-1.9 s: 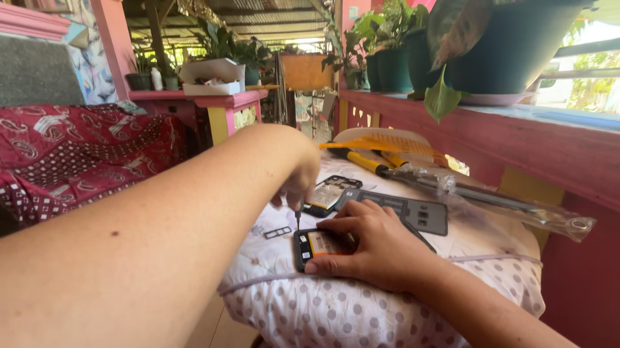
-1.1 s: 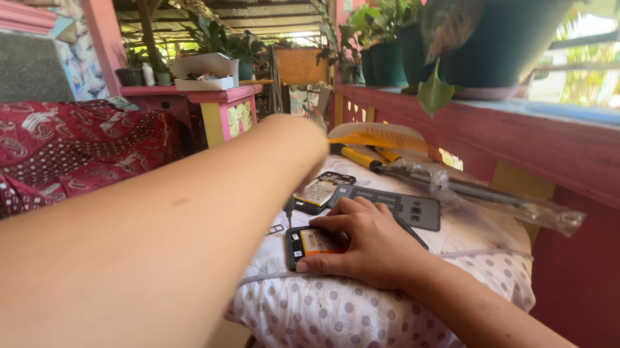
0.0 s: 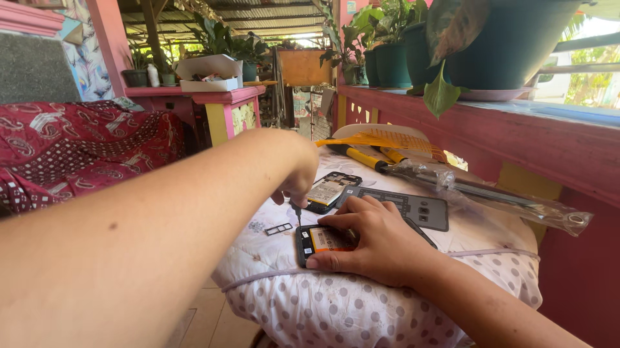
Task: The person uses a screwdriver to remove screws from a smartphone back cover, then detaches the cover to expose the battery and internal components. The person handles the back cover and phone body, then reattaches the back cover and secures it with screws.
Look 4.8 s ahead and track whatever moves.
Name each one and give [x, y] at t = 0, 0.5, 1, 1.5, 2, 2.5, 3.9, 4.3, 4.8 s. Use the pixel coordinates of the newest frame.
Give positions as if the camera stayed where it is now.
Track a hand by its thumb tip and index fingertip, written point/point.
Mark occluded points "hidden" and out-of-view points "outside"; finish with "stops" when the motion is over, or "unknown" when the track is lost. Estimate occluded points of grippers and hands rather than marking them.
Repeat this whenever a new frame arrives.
small gray screwdriver: [296, 206] [293, 199] [295, 202] [304, 208] [275, 197] hidden [269, 219] stops
smartphone with orange and white battery: [340, 245] [340, 242] [340, 243] [340, 245] [347, 240] [365, 222] [401, 228] stops
left hand: [297, 206]/[288, 198] [304, 212]/[287, 204] [302, 204]/[282, 197] [303, 202]/[311, 206] [265, 203]/[279, 187] [323, 220]/[310, 209] [401, 268]/[404, 272] stops
right hand: [315, 269]/[326, 225] [314, 269]/[324, 223] [314, 270]/[325, 224] [314, 271]/[326, 224] [334, 276]/[330, 212] [344, 265]/[349, 178] [420, 208]/[371, 203] stops

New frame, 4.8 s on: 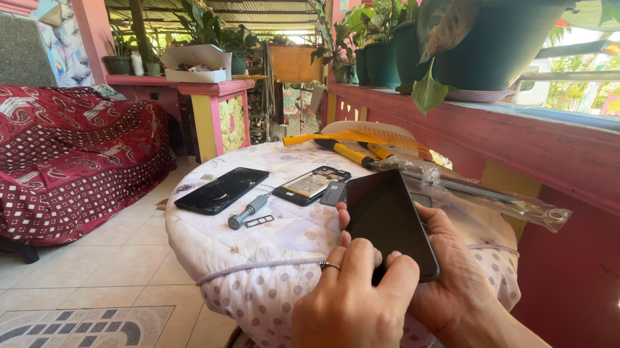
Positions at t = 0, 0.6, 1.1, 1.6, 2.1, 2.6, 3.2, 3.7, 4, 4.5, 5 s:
smartphone with orange and white battery: [388, 223] [389, 223] [390, 222] [391, 222] [395, 225] [420, 251] [408, 257] [405, 258] [400, 257] [396, 259] [394, 259]
left hand: [386, 264]/[391, 269] [388, 262]/[391, 272] [389, 266]/[393, 269] [388, 264]/[393, 271] [407, 287]/[403, 275] [353, 152]/[360, 188] [372, 158]/[372, 177] [374, 164]/[370, 173] [371, 159]/[372, 174] [374, 166]/[373, 175] [374, 165]/[373, 177]
right hand: [406, 204]/[355, 196] [406, 204]/[353, 195] [406, 204]/[354, 195] [408, 206]/[355, 196] [411, 202]/[356, 190] [438, 205]/[371, 188] [434, 216]/[358, 205] [426, 223]/[342, 237] [423, 224]/[339, 233] [424, 226]/[342, 223] [428, 224]/[343, 223]

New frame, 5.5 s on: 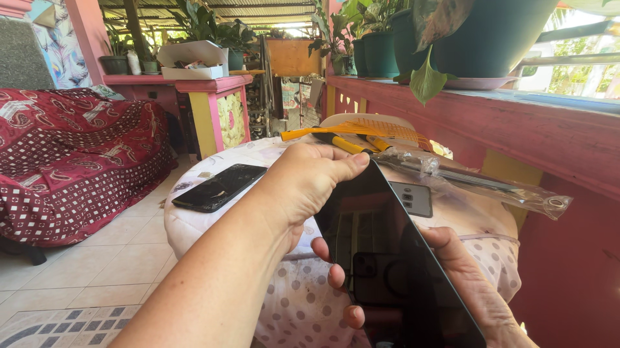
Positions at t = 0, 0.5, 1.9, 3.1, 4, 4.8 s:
smartphone with orange and white battery: [390, 253] [390, 254] [390, 251] [389, 254] [388, 232] [425, 152]
left hand: [366, 157]/[365, 170] [364, 158]/[369, 171] [364, 158]/[369, 174] [365, 155]/[370, 170] [326, 177]/[333, 205] [396, 175]/[387, 160]
right hand: [415, 216]/[337, 219] [407, 216]/[329, 226] [417, 216]/[337, 214] [410, 218]/[332, 223] [389, 204]/[372, 213] [442, 181]/[441, 143]

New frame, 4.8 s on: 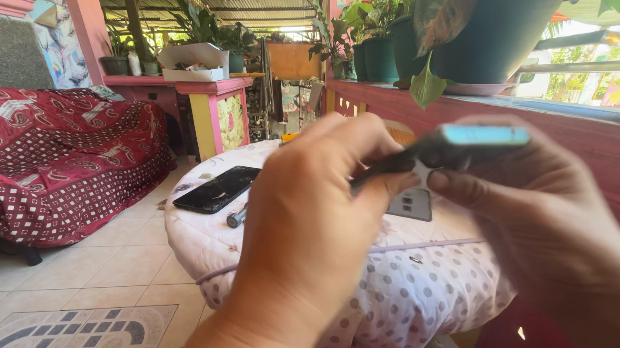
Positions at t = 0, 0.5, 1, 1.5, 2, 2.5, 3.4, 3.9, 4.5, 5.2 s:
smartphone with orange and white battery: [426, 157] [389, 202] [387, 201] [398, 195] [374, 195] [377, 207] [356, 229] [355, 210] [375, 219] [352, 207]
left hand: [397, 179]/[388, 165] [366, 213]/[374, 198] [335, 218]/[327, 208] [343, 223]/[335, 216] [340, 196]/[345, 220] [351, 221]/[354, 235] [400, 287]/[351, 237] [384, 246]/[355, 224] [340, 209]/[360, 237] [331, 231]/[345, 246]
right hand: [442, 186]/[441, 147] [433, 210]/[426, 191] [463, 190]/[453, 183] [437, 188]/[402, 183] [408, 214]/[392, 194] [416, 217]/[410, 193] [386, 246]/[387, 235] [403, 199]/[364, 200] [409, 200]/[384, 195] [387, 234]/[373, 241]

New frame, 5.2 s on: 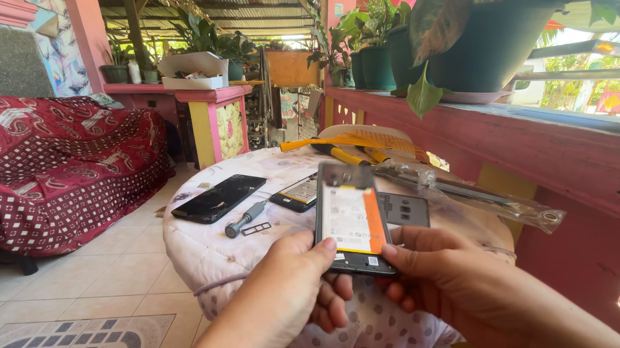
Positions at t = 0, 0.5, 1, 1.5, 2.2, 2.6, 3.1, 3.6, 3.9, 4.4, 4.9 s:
smartphone with orange and white battery: [351, 217] [381, 246] [360, 235] [367, 233] [346, 244] [347, 242] [347, 242] [347, 242] [347, 242] [341, 214] [344, 239]
green phone back cover with gray inside: [399, 209] [399, 209] [399, 209] [399, 209] [399, 209] [370, 205] [369, 193] [337, 172] [303, 189] [272, 156] [332, 208]
left hand: [330, 241]/[344, 257] [316, 232]/[336, 253] [308, 234]/[325, 240] [319, 226]/[324, 217] [264, 254]/[288, 222] [275, 221]/[285, 214] [298, 204]/[306, 190] [329, 181]/[294, 142] [277, 184]/[267, 174] [236, 173]/[233, 170] [297, 195]/[278, 179]
right hand: [386, 245]/[372, 251] [444, 194]/[420, 203] [430, 223]/[414, 227] [440, 187]/[415, 197] [410, 261]/[397, 241] [391, 219]/[393, 195] [392, 198]/[395, 191] [392, 170]/[387, 176] [403, 273]/[391, 192] [391, 204]/[386, 205] [411, 201]/[396, 198]

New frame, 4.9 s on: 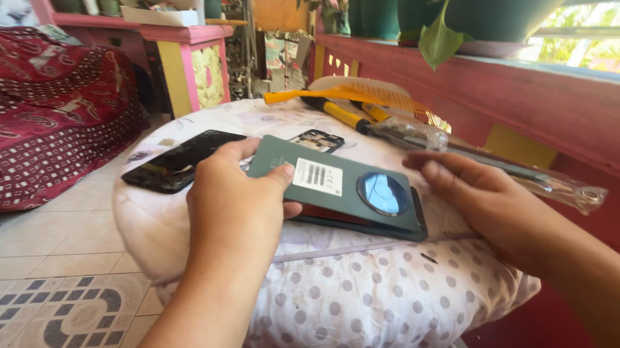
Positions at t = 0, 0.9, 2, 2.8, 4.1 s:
smartphone with orange and white battery: [344, 221] [343, 219] [361, 192] [354, 201] [359, 207]
green phone back cover with gray inside: [332, 184] [345, 198] [361, 190] [354, 191] [363, 164]
left hand: [286, 165]/[262, 143] [305, 189]/[278, 185] [333, 188]/[313, 172] [333, 209]/[293, 171] [305, 196]/[308, 194]
right hand: [429, 177]/[407, 171] [407, 242]/[393, 191] [417, 225]/[401, 145] [396, 226]/[405, 163] [436, 177]/[448, 161]

